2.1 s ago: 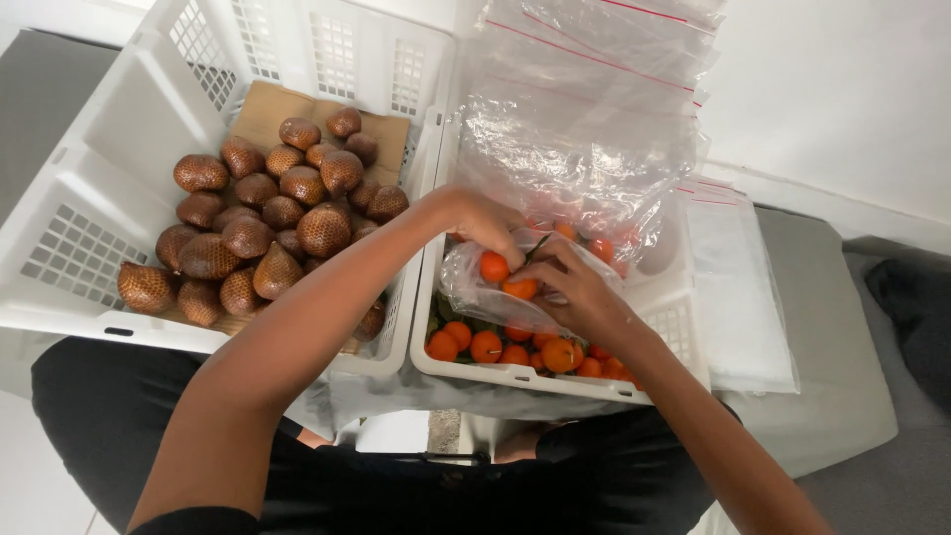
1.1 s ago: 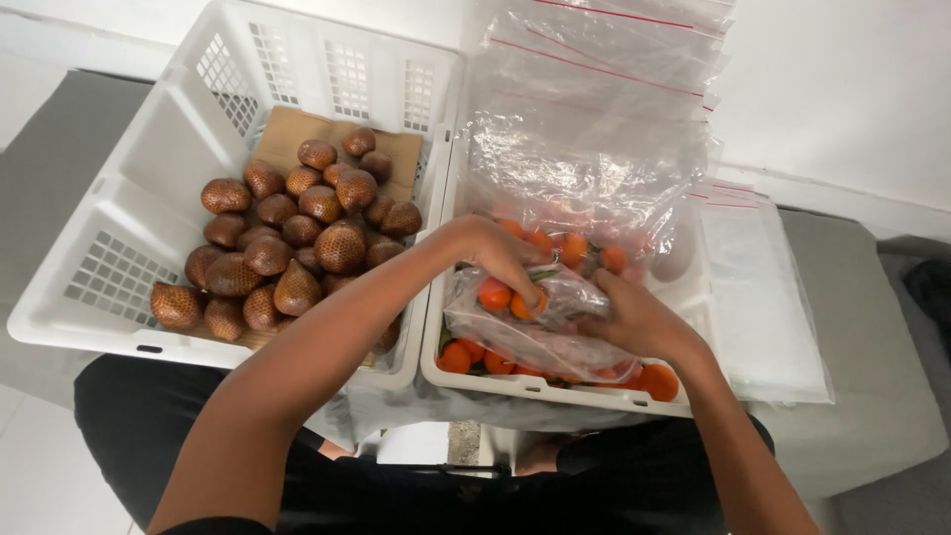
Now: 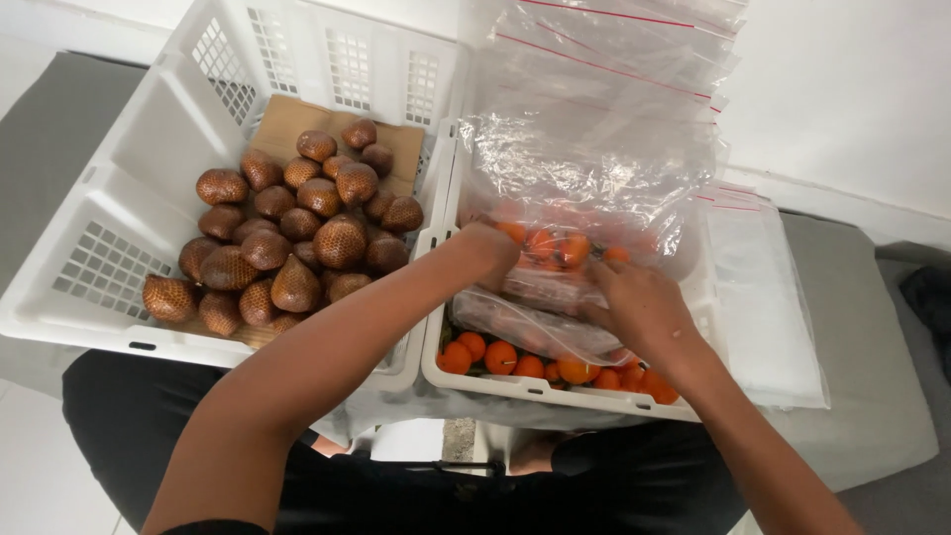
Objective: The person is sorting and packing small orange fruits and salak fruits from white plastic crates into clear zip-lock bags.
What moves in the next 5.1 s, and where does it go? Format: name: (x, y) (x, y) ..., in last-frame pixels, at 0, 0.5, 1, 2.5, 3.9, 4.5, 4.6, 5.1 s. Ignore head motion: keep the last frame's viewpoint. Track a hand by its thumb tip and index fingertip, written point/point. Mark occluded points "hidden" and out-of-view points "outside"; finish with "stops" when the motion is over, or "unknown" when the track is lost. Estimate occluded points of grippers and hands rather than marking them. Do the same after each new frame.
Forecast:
clear zip-lock bag with red seal: (538, 315) (522, 315) (546, 284) (520, 310) (537, 293) (527, 303) stops
small orange: hidden hidden (533, 348) (529, 311) hidden hidden hidden hidden
small orange: hidden hidden hidden hidden (540, 351) (555, 287) (554, 293) (554, 313)
left hand: (482, 282)/(496, 262) (501, 283)/(503, 256) (509, 268)/(504, 243) (506, 270)/(505, 253) (514, 273)/(505, 251) (512, 273)/(499, 252) (512, 277)/(498, 252) (510, 282)/(501, 253)
right hand: (578, 309)/(585, 285) (538, 309)/(523, 306) (530, 338)/(523, 346) (530, 319)/(512, 288) (532, 360)/(534, 353) (561, 306)/(539, 270) (566, 310)/(540, 275) (556, 322)/(545, 312)

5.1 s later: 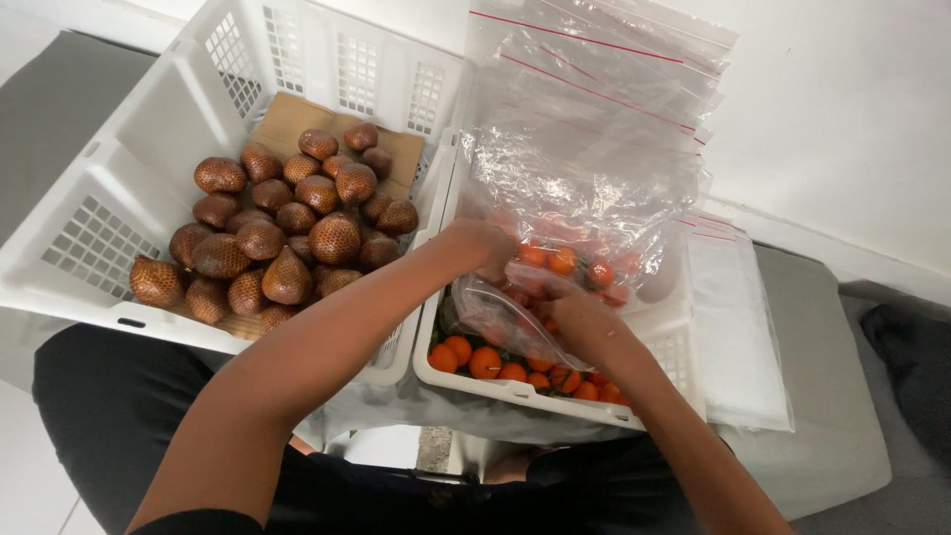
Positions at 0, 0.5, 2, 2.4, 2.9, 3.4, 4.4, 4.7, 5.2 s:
small yellowish orange: hidden hidden (568, 288) (562, 320) (554, 323) (554, 321) (557, 335) stops
left hand: (508, 290)/(500, 262) (506, 289)/(499, 263) (500, 286)/(501, 261) (505, 288)/(502, 261) (505, 292)/(498, 267) (504, 294)/(497, 268) (504, 297)/(491, 273) (496, 298)/(496, 268) (479, 293)/(494, 268)
right hand: (551, 332)/(541, 322) (568, 346)/(553, 322) (570, 316)/(550, 281) (547, 342)/(556, 316) (541, 348)/(544, 319) (551, 349)/(555, 322) (560, 295)/(570, 302) (573, 318)/(607, 321) (557, 312)/(577, 310)

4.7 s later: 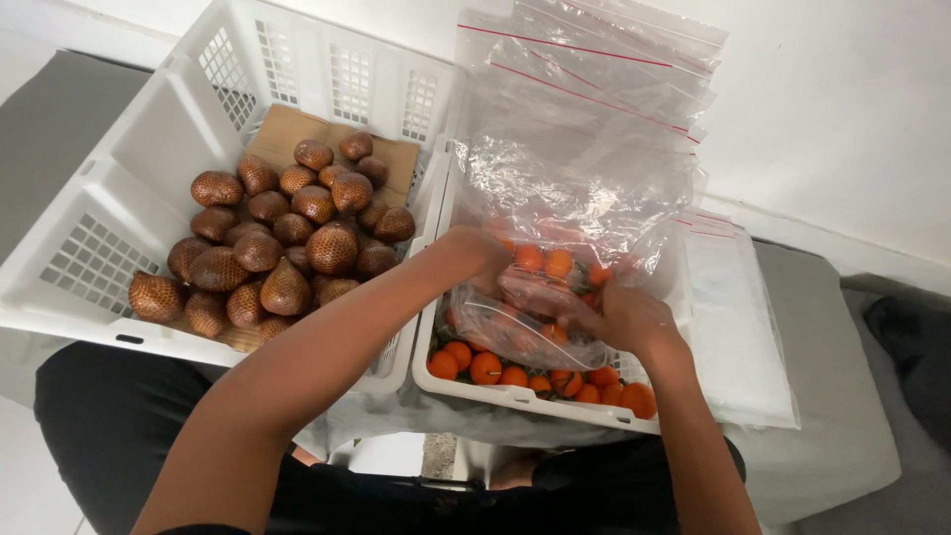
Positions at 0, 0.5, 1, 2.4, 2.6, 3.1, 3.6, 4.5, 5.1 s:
clear zip-lock bag with red seal: (526, 320) (524, 324) (517, 302) (503, 314) (503, 315) (517, 329) (525, 323) (558, 287) (566, 271)
left hand: (492, 301)/(492, 271) (476, 297)/(490, 271) (474, 301)/(486, 274) (484, 299)/(481, 284) (518, 281)/(485, 287) (483, 335)/(495, 310) (484, 344)/(497, 310) (500, 306)/(529, 242) (511, 217)/(518, 212)
right hand: (569, 319)/(604, 321) (553, 313)/(573, 311) (490, 383)/(477, 369) (538, 337)/(554, 285) (540, 320)/(550, 291) (535, 343)/(536, 301) (569, 338)/(565, 312) (635, 264)/(666, 225) (672, 257)/(681, 223)

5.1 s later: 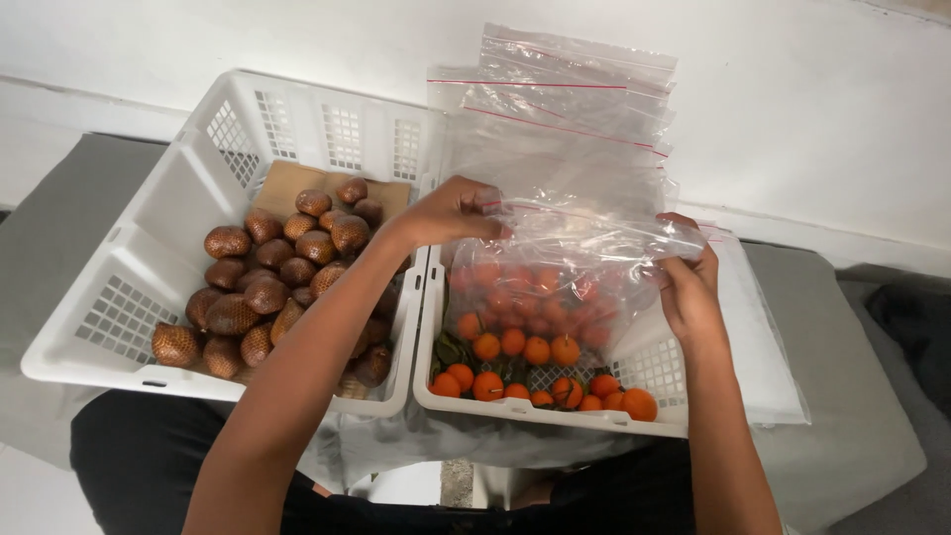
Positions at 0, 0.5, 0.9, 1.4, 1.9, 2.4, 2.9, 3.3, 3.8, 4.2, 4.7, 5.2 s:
clear zip-lock bag with red seal: (557, 275) (561, 267) (558, 271) (574, 306) (583, 250) (598, 237) (578, 247) (600, 217) (590, 234) (582, 237) (577, 224) (567, 226)
left hand: (500, 229)/(506, 225) (471, 223)/(490, 211) (450, 186)/(455, 169) (448, 255)/(455, 247) (455, 178)/(452, 183) (512, 145)/(493, 142) (504, 160)/(509, 162) (508, 114)/(502, 107) (470, 127)/(467, 132) (474, 134)/(465, 143) (511, 137)/(476, 84) (522, 307)/(531, 303)
right hand: (657, 254)/(662, 222) (701, 299)/(714, 253) (693, 292)/(722, 279) (741, 367)/(754, 356) (837, 253)/(828, 242) (813, 201)/(829, 225) (743, 212)/(738, 224) (878, 192)/(856, 211) (821, 198)/(831, 217) (804, 209)/(818, 218) (755, 202)/(793, 193) (568, 335)/(555, 321)

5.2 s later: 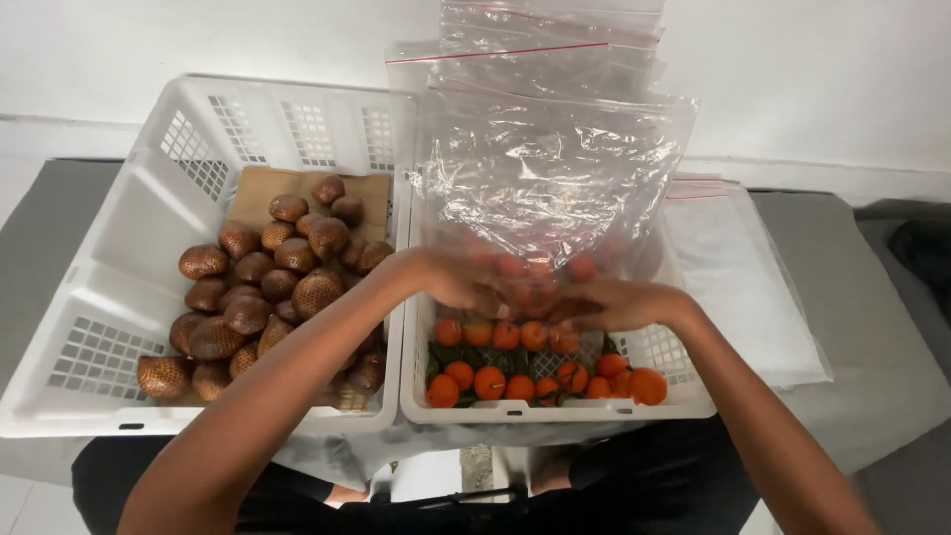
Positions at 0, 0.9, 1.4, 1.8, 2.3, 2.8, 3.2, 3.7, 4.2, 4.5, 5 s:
clear zip-lock bag with red seal: (542, 215) (532, 224) (526, 224) (525, 235) (531, 230) (526, 235) (523, 228) (523, 234) (520, 240) (525, 264) (526, 270)
left hand: (501, 308)/(514, 300) (489, 178)/(481, 144) (453, 162)/(407, 123) (534, 341)/(523, 343) (508, 298)/(497, 308) (505, 200)/(497, 158) (469, 170)/(423, 109) (468, 145)/(444, 117) (466, 140)/(466, 116) (525, 206)/(526, 204) (531, 216)/(522, 201)
right hand: (554, 334)/(540, 317) (577, 179)/(607, 149) (602, 181)/(676, 147) (558, 244)/(554, 259) (532, 302)/(518, 296) (557, 200)/(559, 164) (584, 189)/(631, 135) (589, 177)/(673, 126) (561, 187)/(628, 125) (540, 207)/(538, 188) (535, 205)/(545, 196)

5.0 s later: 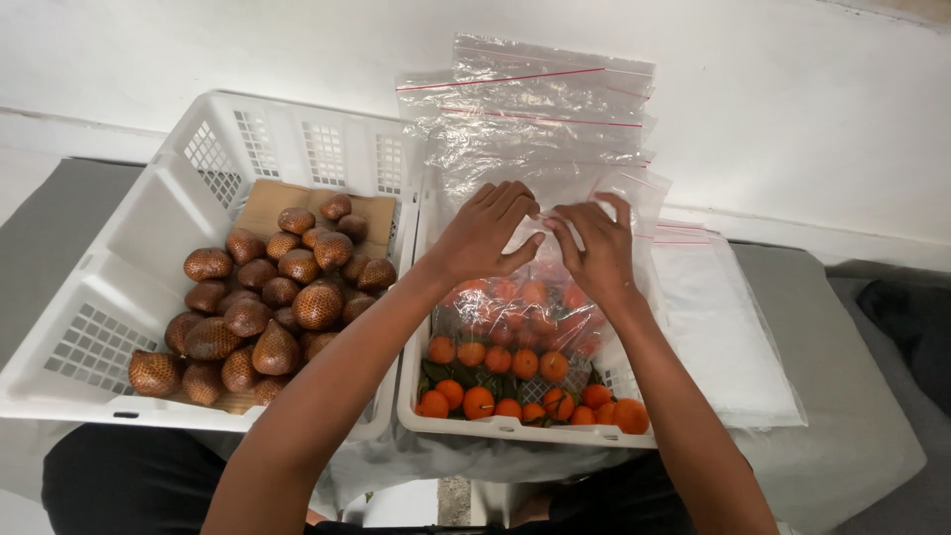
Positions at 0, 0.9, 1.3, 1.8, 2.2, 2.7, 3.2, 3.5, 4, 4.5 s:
left hand: (540, 229)/(533, 214) (530, 225)/(531, 220) (528, 223)/(529, 218) (528, 221)/(531, 210) (532, 224)/(533, 217) (518, 206)/(520, 201) (528, 222)/(533, 208) stops
right hand: (543, 221)/(552, 213) (542, 229)/(546, 222) (540, 225)/(545, 221) (542, 225)/(545, 221) (540, 224)/(543, 220) (549, 221)/(551, 215) (545, 223)/(551, 220) (542, 229)/(547, 223) (542, 230)/(546, 226) (536, 239)/(538, 230)

